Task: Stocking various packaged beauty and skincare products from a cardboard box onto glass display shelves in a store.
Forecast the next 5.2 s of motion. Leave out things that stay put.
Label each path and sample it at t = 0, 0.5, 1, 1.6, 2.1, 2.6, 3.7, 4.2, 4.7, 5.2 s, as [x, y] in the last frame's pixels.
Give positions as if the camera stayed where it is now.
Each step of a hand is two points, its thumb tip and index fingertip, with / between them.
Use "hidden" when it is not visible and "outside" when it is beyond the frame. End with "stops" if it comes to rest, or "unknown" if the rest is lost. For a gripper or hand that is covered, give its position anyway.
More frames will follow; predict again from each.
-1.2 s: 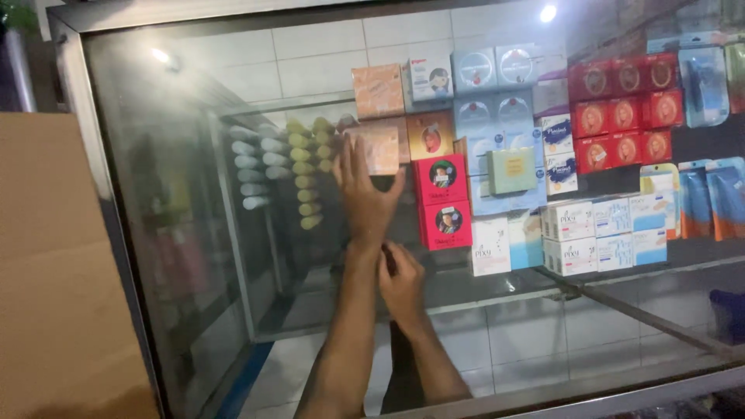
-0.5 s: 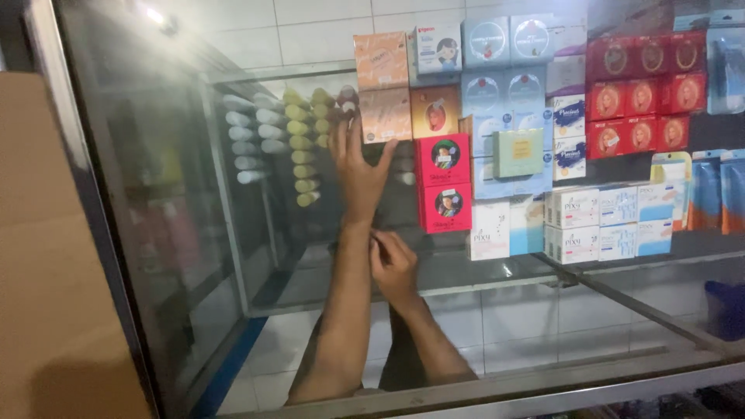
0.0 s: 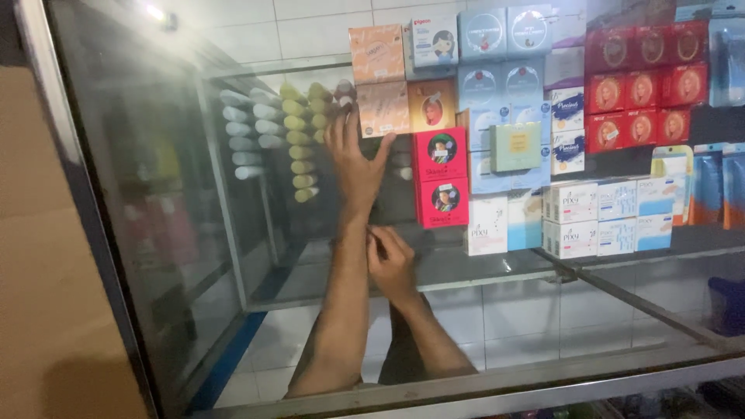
small peach cosmetic box: hidden hidden hidden outside outside outside outside outside outside [360, 358]
left hand: [393, 135]/[355, 108] [386, 135]/[359, 105] [387, 134]/[363, 108] [366, 299]/[351, 272] outside outside unknown
right hand: [371, 235]/[368, 230] [374, 234]/[369, 229] [378, 239]/[371, 234] [398, 311]/[391, 290] outside outside outside outside outside [365, 379]/[390, 356]

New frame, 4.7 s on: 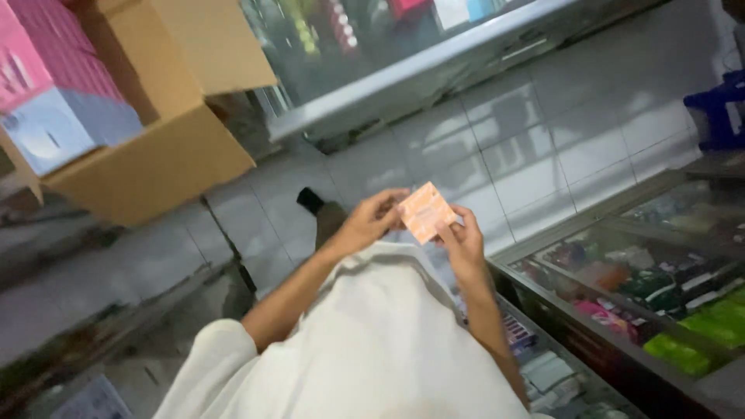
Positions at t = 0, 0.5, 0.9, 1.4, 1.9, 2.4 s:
small peach cosmetic box: [426, 212] [404, 127] [377, 8] outside outside outside
left hand: [402, 209]/[408, 192] [400, 133]/[381, 120] [373, 23]/[346, 10] [370, 42]/[347, 11] [372, 40]/[351, 8] [374, 41]/[353, 7]
right hand: [439, 223]/[447, 207] [411, 141]/[427, 125] [378, 38]/outside outside outside outside

